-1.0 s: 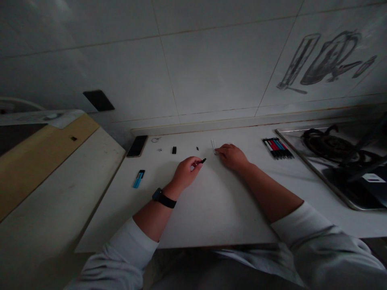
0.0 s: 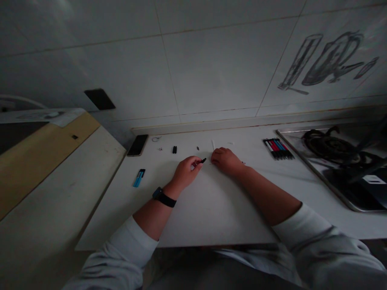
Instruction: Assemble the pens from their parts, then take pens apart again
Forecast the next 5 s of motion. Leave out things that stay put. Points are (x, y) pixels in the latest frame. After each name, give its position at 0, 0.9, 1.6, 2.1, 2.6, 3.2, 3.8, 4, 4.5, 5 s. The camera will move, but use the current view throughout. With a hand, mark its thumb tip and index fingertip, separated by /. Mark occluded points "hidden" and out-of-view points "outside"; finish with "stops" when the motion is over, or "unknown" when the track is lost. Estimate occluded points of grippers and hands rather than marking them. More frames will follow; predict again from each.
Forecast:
red pen barrel: (233, 162) (233, 162) (233, 162) (233, 162) (233, 162) (233, 162) (233, 162) (233, 162) (230, 162) (226, 156)
right hand: (213, 162)/(212, 163) (215, 160)/(215, 161) (216, 157)/(214, 158) (212, 155)/(210, 156) (211, 159)/(209, 160) (207, 167)/(203, 162) (224, 144)/(221, 143) (233, 145)/(233, 147) (229, 163)/(230, 163) (224, 158)/(224, 158)

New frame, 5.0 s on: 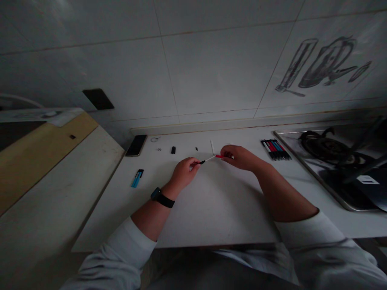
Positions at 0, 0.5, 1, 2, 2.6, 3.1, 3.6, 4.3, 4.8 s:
red pen barrel: (224, 156) (220, 159) (216, 161) (212, 161) (213, 158) stops
right hand: (222, 158)/(222, 158) (220, 161)/(218, 160) (215, 163)/(213, 163) (212, 162)/(210, 164) (214, 159)/(212, 160) stops

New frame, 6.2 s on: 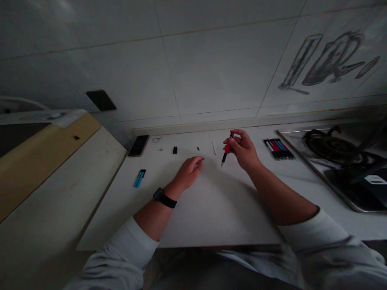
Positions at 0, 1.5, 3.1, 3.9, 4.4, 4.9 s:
red pen barrel: (229, 143) (283, 131) hidden hidden (266, 147) (266, 147)
black pen grip: (224, 158) (274, 139) hidden hidden (272, 156) (272, 156)
left hand: (203, 164)/(204, 160) (204, 165)/(205, 163) (206, 168)/(207, 166) (206, 168)/(207, 166) (206, 168)/(207, 167) (194, 162)/(194, 161)
right hand: (231, 139)/(232, 133) (284, 125)/(289, 123) (261, 144)/(263, 142) (266, 143)/(267, 142) (273, 131)/(273, 127) (222, 155)/(218, 155)

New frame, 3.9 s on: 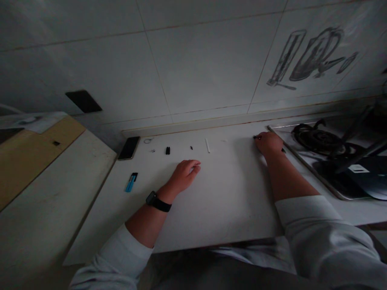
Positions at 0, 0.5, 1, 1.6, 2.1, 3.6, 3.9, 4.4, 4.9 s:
blue pen barrel: (133, 183) (133, 183) (133, 183) (133, 183) (130, 184) (196, 163) (196, 155) stops
left hand: (199, 168)/(201, 165) (199, 168)/(201, 166) (187, 161)/(188, 160) (135, 175)/(130, 177) (135, 180)/(130, 182) (199, 166)/(199, 164) (198, 157)/(198, 157) (199, 159)/(200, 159) (201, 160)/(202, 160)
right hand: (258, 139)/(259, 138) (264, 127)/(264, 122) (215, 153)/(211, 153) (207, 171)/(206, 174) (207, 171)/(205, 174) (203, 170)/(200, 170) (203, 165)/(202, 166) (230, 141)/(230, 137) (228, 142)/(228, 140)

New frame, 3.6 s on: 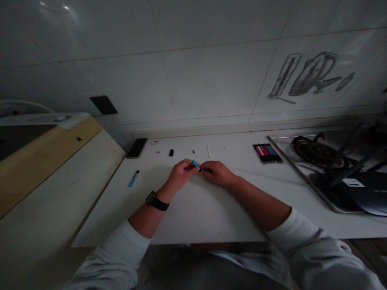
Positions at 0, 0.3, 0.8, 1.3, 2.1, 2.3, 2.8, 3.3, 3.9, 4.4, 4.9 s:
blue pen barrel: (196, 165) (196, 158) (196, 159) (198, 161) (202, 163) (204, 165) (204, 164) (210, 157) (211, 157) (222, 161) (222, 163)
small white pen plunger: (225, 147) (225, 147) (229, 146) (227, 147) (205, 154) (203, 158) hidden hidden hidden hidden hidden
left hand: (198, 169)/(199, 167) (198, 160)/(199, 160) (199, 162)/(200, 162) (201, 163)/(202, 163) (202, 168)/(204, 166) (203, 169)/(205, 167) (203, 169)/(205, 167) (200, 167)/(203, 167) (204, 173)/(205, 174) (205, 173)/(206, 172) (175, 152)/(176, 148)
right hand: (202, 173)/(200, 173) (203, 168)/(202, 169) (230, 148)/(231, 144) (229, 149)/(229, 147) (209, 157)/(206, 156) (207, 160)/(203, 159) (205, 164)/(200, 160) (212, 154)/(210, 151) (212, 153)/(210, 151) (219, 162)/(215, 163) (218, 164)/(214, 166)

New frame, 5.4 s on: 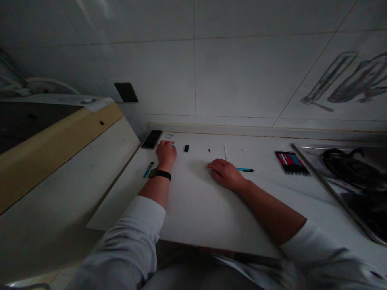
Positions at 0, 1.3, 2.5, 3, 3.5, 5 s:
black pen grip: (187, 149) (193, 150) (218, 159) (215, 161) stops
small silver pen tip: (174, 147) (174, 146) (209, 160) stops
left hand: (174, 148)/(174, 143) (178, 145)/(177, 145) (207, 161)/(205, 159) (209, 163)/(207, 161) stops
right hand: (213, 171)/(207, 169) (195, 151)/(192, 151) (219, 161)/(218, 158) (217, 164)/(217, 162) (217, 165)/(216, 162) (217, 165)/(217, 166)

